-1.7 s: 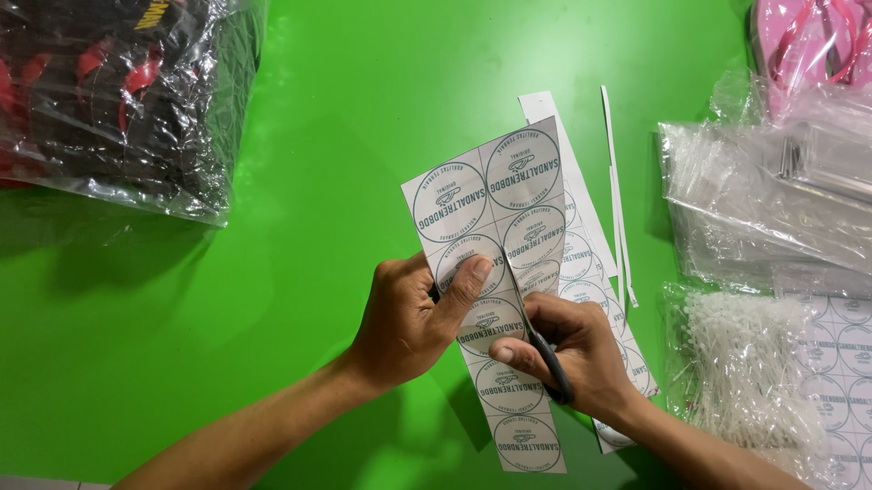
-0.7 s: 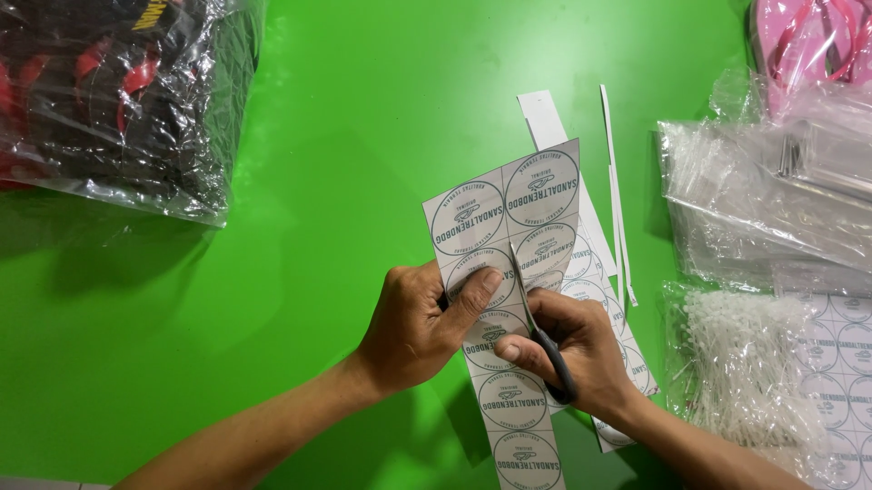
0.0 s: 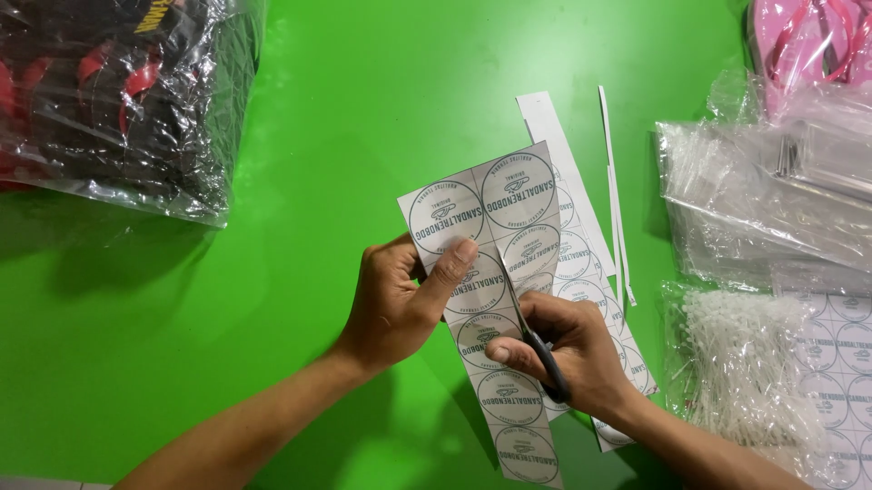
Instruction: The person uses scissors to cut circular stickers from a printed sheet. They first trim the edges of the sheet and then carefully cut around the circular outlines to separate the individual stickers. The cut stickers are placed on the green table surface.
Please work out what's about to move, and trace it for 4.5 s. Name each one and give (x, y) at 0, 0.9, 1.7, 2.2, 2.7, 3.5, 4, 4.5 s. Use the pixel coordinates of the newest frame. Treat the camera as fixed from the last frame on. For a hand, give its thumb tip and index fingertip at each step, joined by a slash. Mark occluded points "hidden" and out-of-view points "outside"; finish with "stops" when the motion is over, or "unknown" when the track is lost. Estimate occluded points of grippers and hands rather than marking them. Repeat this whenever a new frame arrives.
printed sticker sheet strip: (484, 310) (494, 326) (493, 326) (488, 334) (491, 343) (491, 342) (488, 345) (495, 359)
left hand: (470, 251)/(452, 284) (482, 267)/(481, 276) (480, 266)/(480, 275) (472, 254)/(473, 272) (482, 268)/(477, 285) (483, 267)/(479, 282) (473, 253)/(455, 294) (486, 267)/(473, 292)

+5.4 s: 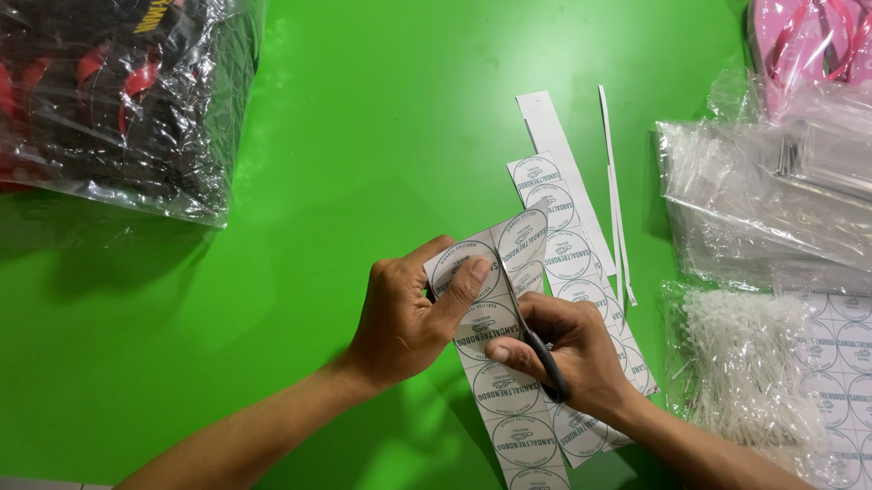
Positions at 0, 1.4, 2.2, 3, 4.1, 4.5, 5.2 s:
black-handled scissors: (530, 336) (533, 337) (534, 336) (536, 335) (536, 333) (533, 329) (662, 198)
printed sticker sheet strip: (496, 365) (499, 374) (503, 380) (506, 381) (506, 381) (504, 380) (534, 365)
left hand: (484, 266)/(470, 295) (483, 267)/(469, 292) (490, 276)/(479, 296) (494, 279)/(481, 300) (498, 281)/(485, 302) (489, 271)/(482, 293) (508, 290)/(512, 218)
right hand: (488, 350)/(530, 359) (492, 350)/(510, 351) (495, 350)/(516, 353) (495, 346)/(523, 352) (495, 345)/(527, 351) (494, 340)/(505, 341) (610, 203)/(618, 186)

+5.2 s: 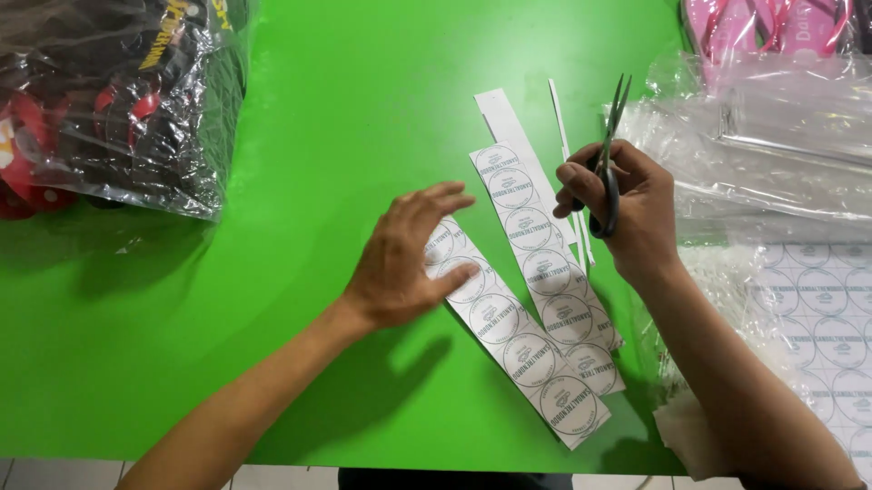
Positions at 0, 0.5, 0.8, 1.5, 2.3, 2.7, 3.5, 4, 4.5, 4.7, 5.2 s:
black-handled scissors: (606, 166) (609, 254) (555, 270) (472, 225) (532, 245) (535, 243) (563, 227) (509, 254) (528, 262) (519, 310) (525, 235)
printed sticker sheet strip: (504, 331) (476, 313) (455, 297) (446, 281) (433, 250) (413, 249) (400, 243) (328, 198) (321, 270) (325, 296) (337, 296)
printed sticker strip: (589, 370) (467, 291) (483, 296) hidden hidden (429, 255) (405, 235) (395, 239) (355, 318) (340, 331) (336, 337)
printed sticker strip: (545, 261) (545, 261) (497, 235) (473, 252) (449, 244) (449, 244) (449, 244) (449, 244) (434, 237) (424, 238) (398, 237)
left hand: (478, 263)/(476, 196) (458, 327)/(479, 280) (448, 318)/(455, 272) (433, 301)/(452, 254) (443, 287)/(442, 205) (418, 271)/(404, 226) (470, 240)/(463, 218) (334, 151)/(328, 171) (361, 216)/(352, 243) (395, 261)/(406, 248) (411, 281)/(432, 266)
right hand: (560, 173)/(570, 161) (574, 260)/(587, 231) (538, 281)/(546, 244) (451, 251)/(451, 209) (520, 269)/(518, 225) (514, 264)/(517, 218) (521, 239)/(534, 211) (492, 304)/(492, 235) (521, 282)/(518, 242) (507, 336)/(505, 285) (518, 273)/(510, 218)

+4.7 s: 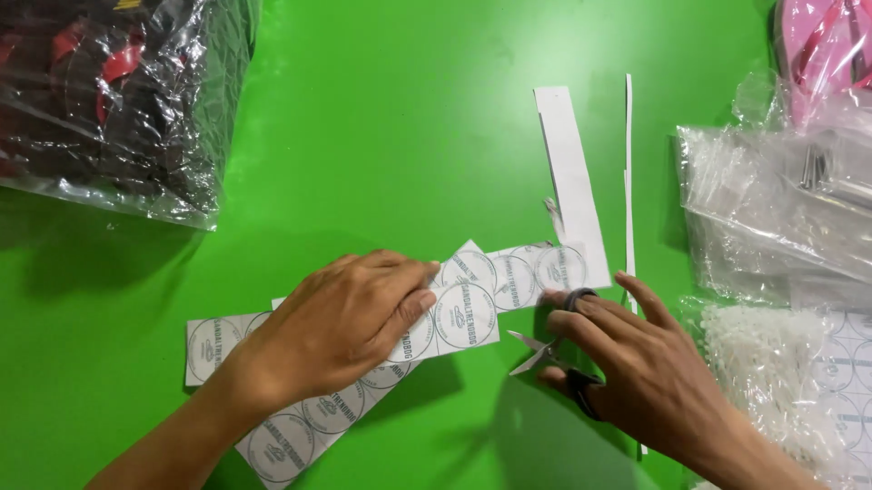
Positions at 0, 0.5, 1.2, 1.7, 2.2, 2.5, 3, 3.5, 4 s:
black-handled scissors: (559, 357) (571, 271) (647, 288) (625, 242) (571, 298) (544, 333) stops
printed sticker sheet strip: (343, 335) (358, 336) (345, 285) (461, 283) (431, 269) (429, 264) (454, 280) stops
printed sticker strip: (361, 378) (357, 387) (357, 358) (359, 343) stops
printed sticker strip: (470, 286) (440, 283) (360, 260) (351, 256) stops
wide white paper offcut: (572, 188) (566, 180) (652, 209) (645, 208) stops
thin white paper trimming: (629, 197) (629, 197) (670, 224) (664, 211) stops
left hand: (428, 300)/(435, 276) (446, 326)/(465, 301) (419, 257)/(425, 225) (514, 275)/(486, 275) (463, 224)/(449, 236) (460, 224)/(441, 241) (485, 246)/(463, 258) stops
right hand: (541, 382)/(546, 329) (558, 312)/(556, 251) (605, 306)/(615, 255) (575, 266)/(591, 245) (547, 326)/(533, 297) (528, 371)/(512, 351) (521, 367)/(517, 346) stops

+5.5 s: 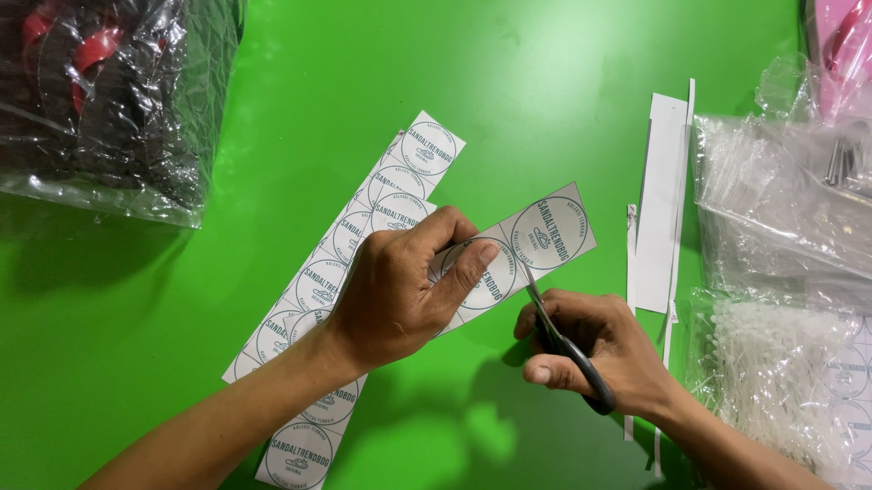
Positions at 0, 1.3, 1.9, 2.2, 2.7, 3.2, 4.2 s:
printed sticker sheet strip: (451, 286) (451, 286) (451, 285) (451, 287) (458, 296) (459, 297) (459, 306)
left hand: (490, 251)/(467, 261) (488, 250)/(471, 259) (489, 250)/(472, 258) (488, 252)/(473, 259) (497, 260)/(476, 268) (497, 260)/(476, 268) (502, 266)/(483, 273)
right hand: (527, 368)/(522, 349) (520, 358)/(533, 355) (519, 358)/(533, 361) (521, 361)/(532, 359) (523, 360)/(530, 353) (519, 357)/(537, 364) (518, 355)/(534, 360)

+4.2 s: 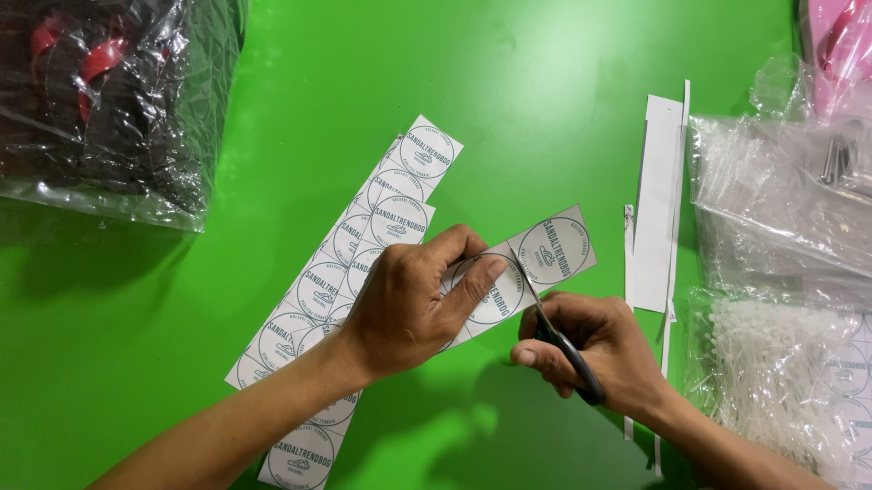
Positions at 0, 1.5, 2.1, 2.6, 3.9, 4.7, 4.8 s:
black-handled scissors: (550, 331) (550, 329) (550, 327) (551, 328) (588, 299) (537, 314) (540, 309)
printed sticker sheet strip: (456, 306) (456, 310) (458, 311) (460, 311) (465, 306) (436, 257) (436, 257)
left hand: (498, 266)/(480, 273) (504, 270)/(484, 280) (504, 273)/(484, 280) (507, 278)/(487, 287) (511, 297)/(486, 289) (435, 237)/(438, 238) (432, 236)/(436, 237)
right hand: (515, 354)/(533, 359) (513, 352)/(531, 356) (514, 350)/(533, 357) (516, 349)/(536, 358) (547, 317)/(552, 284) (512, 327)/(528, 282) (519, 309)/(532, 272)

